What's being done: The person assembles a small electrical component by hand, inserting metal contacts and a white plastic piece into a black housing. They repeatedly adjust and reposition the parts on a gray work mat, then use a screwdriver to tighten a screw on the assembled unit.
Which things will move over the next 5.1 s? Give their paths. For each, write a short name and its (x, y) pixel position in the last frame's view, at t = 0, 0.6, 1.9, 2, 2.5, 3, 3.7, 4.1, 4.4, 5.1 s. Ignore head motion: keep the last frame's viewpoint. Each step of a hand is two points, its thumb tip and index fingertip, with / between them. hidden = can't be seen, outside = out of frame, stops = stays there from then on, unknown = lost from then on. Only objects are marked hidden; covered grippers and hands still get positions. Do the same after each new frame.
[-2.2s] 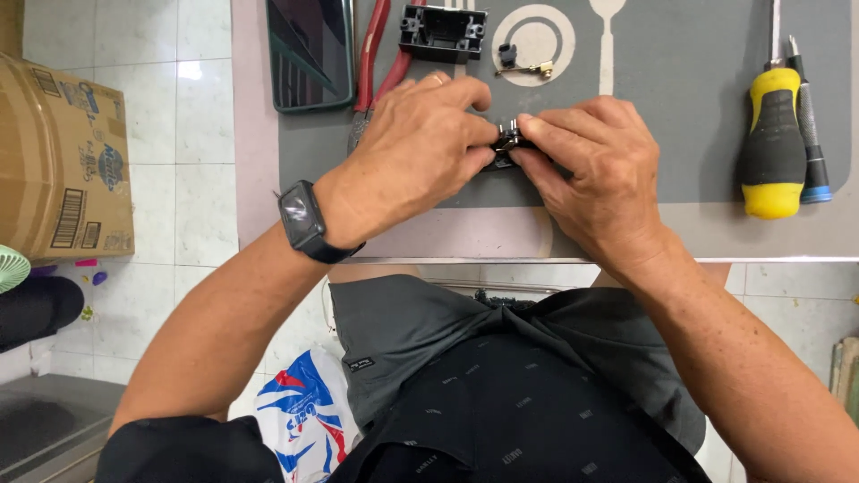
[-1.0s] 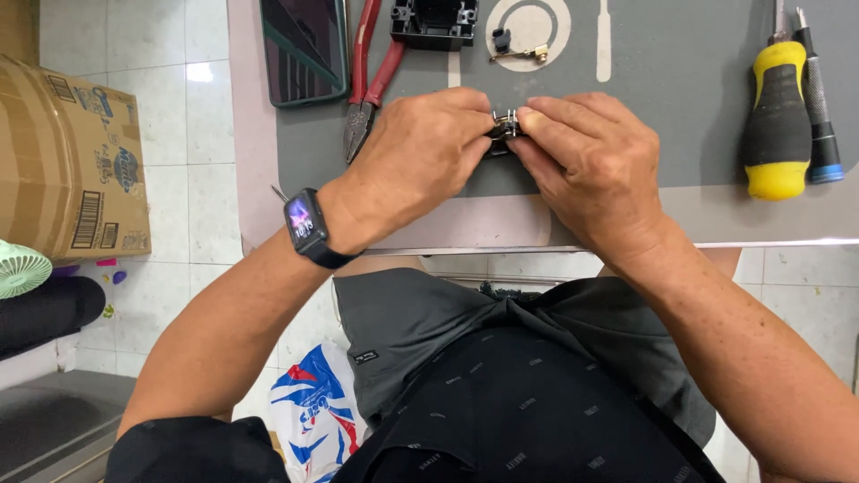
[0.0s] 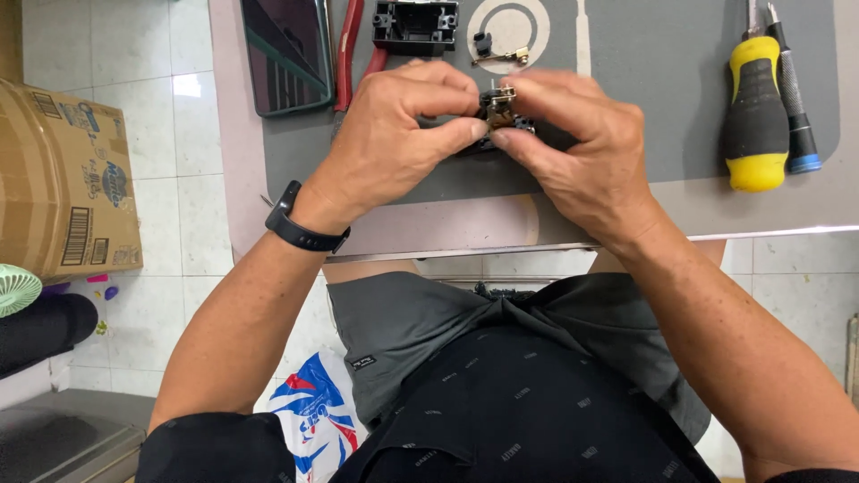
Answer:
metal switch mechanism with white plastic piece: (497, 105) (497, 110) (491, 55) (493, 60) (502, 99) (489, 123) (486, 130) (490, 128) (510, 131) (521, 135)
black breaker base with brass contacts: (494, 138) (494, 138) (494, 138) (494, 138) (494, 138) (494, 138) (504, 125) (481, 128) (483, 126) (473, 120)
left hand: (482, 122)/(458, 138) (477, 105)/(477, 108) (508, 71)/(496, 71) (505, 76)/(505, 66) (494, 91)/(472, 79) (481, 112)/(475, 105) (468, 120)/(455, 115) (479, 125)/(481, 128) (479, 118)/(477, 121) (501, 125)/(498, 137)
right hand: (496, 128)/(504, 92) (508, 131)/(513, 79) (519, 98)/(493, 10) (521, 99)/(490, 15) (508, 107)/(513, 30) (563, 117)/(568, 91) (541, 139)/(543, 108) (512, 140)/(532, 122) (514, 151)/(526, 125) (510, 144)/(522, 121)

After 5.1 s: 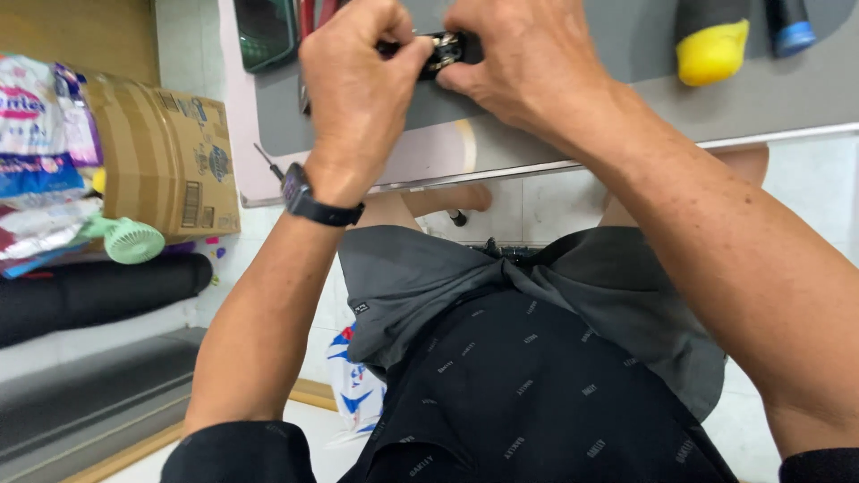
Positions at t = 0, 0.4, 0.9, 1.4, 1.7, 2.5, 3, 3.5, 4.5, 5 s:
metal switch mechanism with white plastic piece: (438, 50) (410, 39) (402, 38) (395, 38) (386, 39) (392, 36) (391, 33) (399, 41) (417, 38) hidden
black breaker base with brass contacts: (444, 55) (436, 56) (404, 57) stops
black breaker cover with white label: hidden outside outside outside outside outside (327, 2) (352, 121) (378, 140) (364, 8)
left hand: (421, 43)/(404, 51) (406, 44)/(401, 21) (398, 24)/outside (414, 63)/outside (380, 65)/outside outside (277, 4)/(298, 18) (345, 138)/(321, 119) (344, 129)/(375, 108) (359, 51)/outside
right hand: (449, 66)/(459, 40) (436, 40)/(412, 28) (426, 26)/(448, 30) (403, 34)/(417, 46) (405, 32)/(412, 38) (408, 34)/(410, 30) (408, 31)/(410, 32) (410, 33)/(419, 35) (424, 27)/(430, 37) (412, 38)/(422, 41)

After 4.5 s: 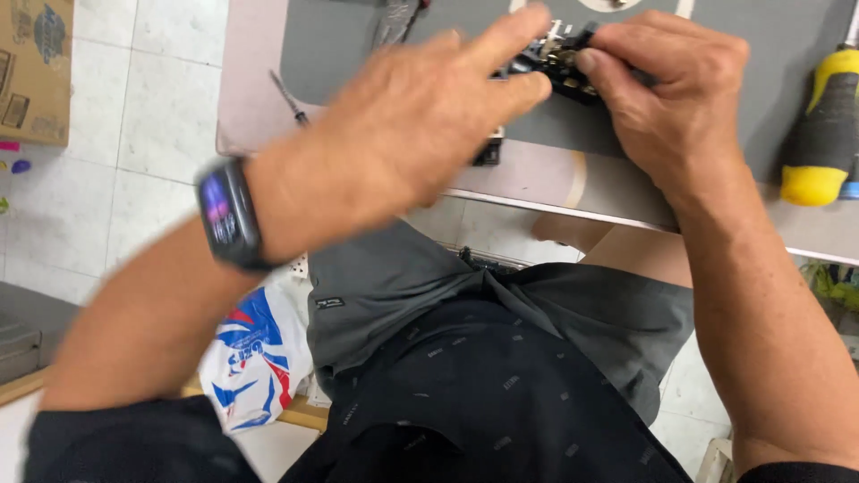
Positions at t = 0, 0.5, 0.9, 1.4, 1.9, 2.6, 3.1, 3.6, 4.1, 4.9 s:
black breaker base with brass contacts: (561, 75) (561, 75) (561, 75) (561, 75) (561, 75) (584, 79) (600, 82) hidden hidden hidden
black breaker cover with white label: (481, 142) outside (576, 23) (574, 45) (570, 40) (599, 70) (598, 59) (596, 76) (593, 76) (576, 61)
left hand: (452, 117)/(509, 110) (549, 46)/outside (554, 65)/outside (563, 68)/(601, 9) (550, 67)/(579, 14) (569, 86)/(596, 49) (565, 84)/(598, 43) (588, 83)/(633, 52) (589, 87)/(631, 54) (575, 99)/(612, 47)
right hand: (581, 41)/(586, 55) (579, 50)/(586, 58) (575, 52)/(577, 46) (579, 65)/(578, 60) (601, 35)/(615, 68) (608, 77)/(582, 46) (628, 46)/(598, 21) (599, 119)/(634, 24) (597, 114)/(656, 14) (592, 114)/(640, 26)

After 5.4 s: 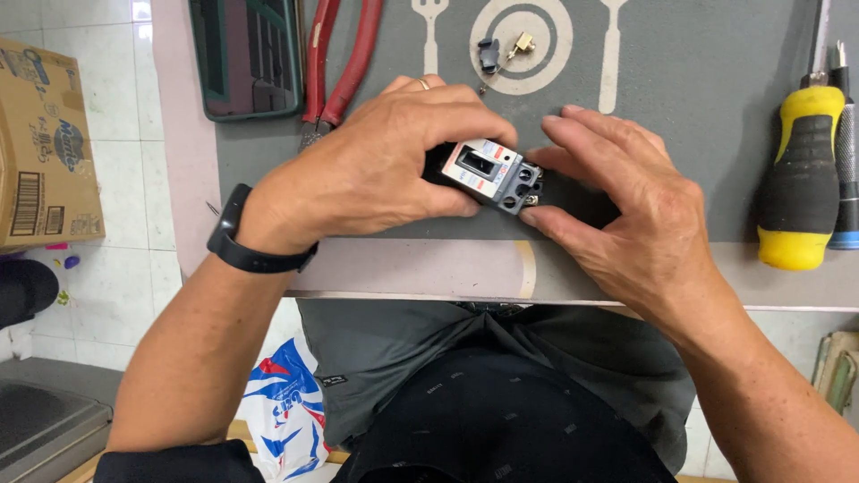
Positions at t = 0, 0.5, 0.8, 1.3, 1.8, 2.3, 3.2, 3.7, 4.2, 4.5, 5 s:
metal switch mechanism with white plastic piece: hidden hidden (401, 95) (457, 149) (475, 165) (513, 163) (513, 169) (516, 169) (515, 172) (530, 175) (509, 171)
black breaker base with brass contacts: (528, 196) (490, 182) (492, 182) hidden hidden hidden (524, 190) (531, 206) stops
black breaker cover with white label: (483, 169) (438, 96) (406, 83) (450, 129) (378, 91) (372, 121) stops
left hand: (479, 204)/(510, 163) (451, 153)/(453, 89) (383, 76)/(421, 102) (424, 145)/(451, 99) (384, 127)/(352, 52) (488, 198)/(510, 164) (480, 173)/(493, 164) (482, 174)/(483, 164) (480, 181)/(497, 155) (496, 189)/(511, 138) (479, 176)/(500, 145)
right hand: (524, 210)/(552, 124) (523, 206)/(532, 143) (530, 202)/(536, 148) (466, 180)/(472, 166) (483, 188)/(472, 183) (528, 193)/(506, 156) (531, 194)/(546, 143) (532, 179)/(534, 164) (553, 166)/(548, 158) (567, 175)/(558, 163) (536, 177)/(539, 160)

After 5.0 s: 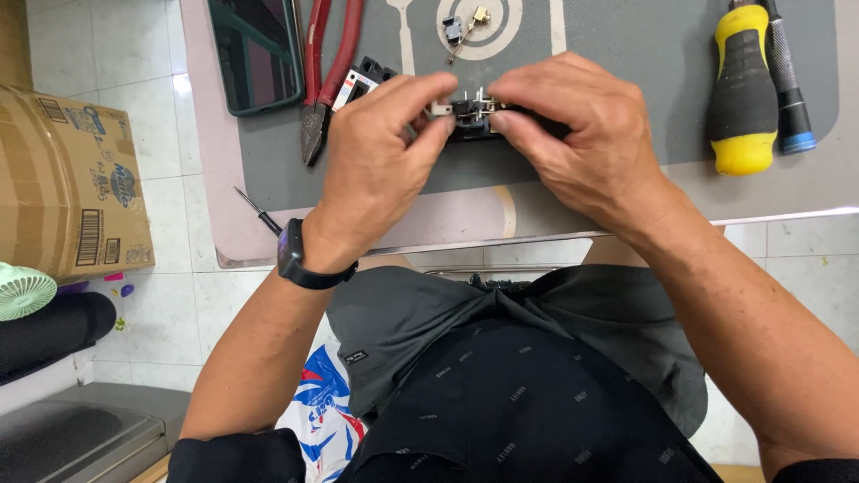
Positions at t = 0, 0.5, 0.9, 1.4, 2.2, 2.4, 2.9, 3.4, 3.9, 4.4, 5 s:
metal switch mechanism with white plastic piece: (468, 109) (479, 110) (485, 105) (482, 106) (487, 107) (487, 108) (485, 104) (481, 103) (480, 100) (484, 97) (484, 89)
left hand: (447, 120)/(458, 88) (457, 130)/(452, 120) (466, 115)/(458, 114) (445, 115)/(453, 98) (461, 110)/(458, 100) (444, 115)/(457, 97) (457, 109)/(454, 104) (478, 123)/(457, 116) (461, 113)/(453, 110) (463, 108)/(454, 111) (467, 109)/(453, 122)
right hand: (489, 108)/(489, 93) (494, 107)/(491, 98) (501, 104)/(498, 89) (498, 102)/(495, 92) (496, 89)/(501, 99) (496, 86)/(509, 102) (503, 84)/(503, 100) (522, 91)/(512, 116) (527, 89)/(518, 103) (520, 85)/(508, 82) (511, 79)/(506, 86)

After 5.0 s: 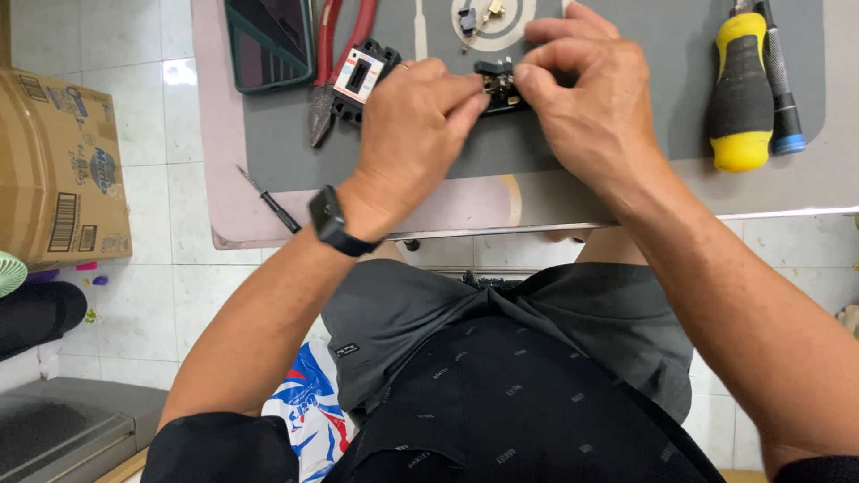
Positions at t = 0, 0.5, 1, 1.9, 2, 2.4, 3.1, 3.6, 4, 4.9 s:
metal switch mechanism with white plastic piece: (497, 79) (480, 102) (491, 89) (493, 89) (494, 88) (493, 87) (492, 82) (476, 83) (484, 82) (491, 80)
left hand: (479, 97)/(465, 110) (448, 111)/(445, 126) (452, 104)/(442, 127) (443, 103)/(439, 126) (451, 91)/(439, 121) (464, 98)/(450, 113) (468, 94)/(457, 93) (452, 88)/(469, 70) (459, 101)/(482, 45) (483, 73)/(484, 73)
right hand: (524, 71)/(518, 78) (524, 99)/(513, 71) (507, 92)/(507, 99) (530, 73)/(515, 74) (528, 64)/(520, 73) (528, 72)/(520, 77) (524, 71)/(514, 81) (514, 81)/(506, 59) (509, 79)/(504, 58) (504, 76)/(507, 60)

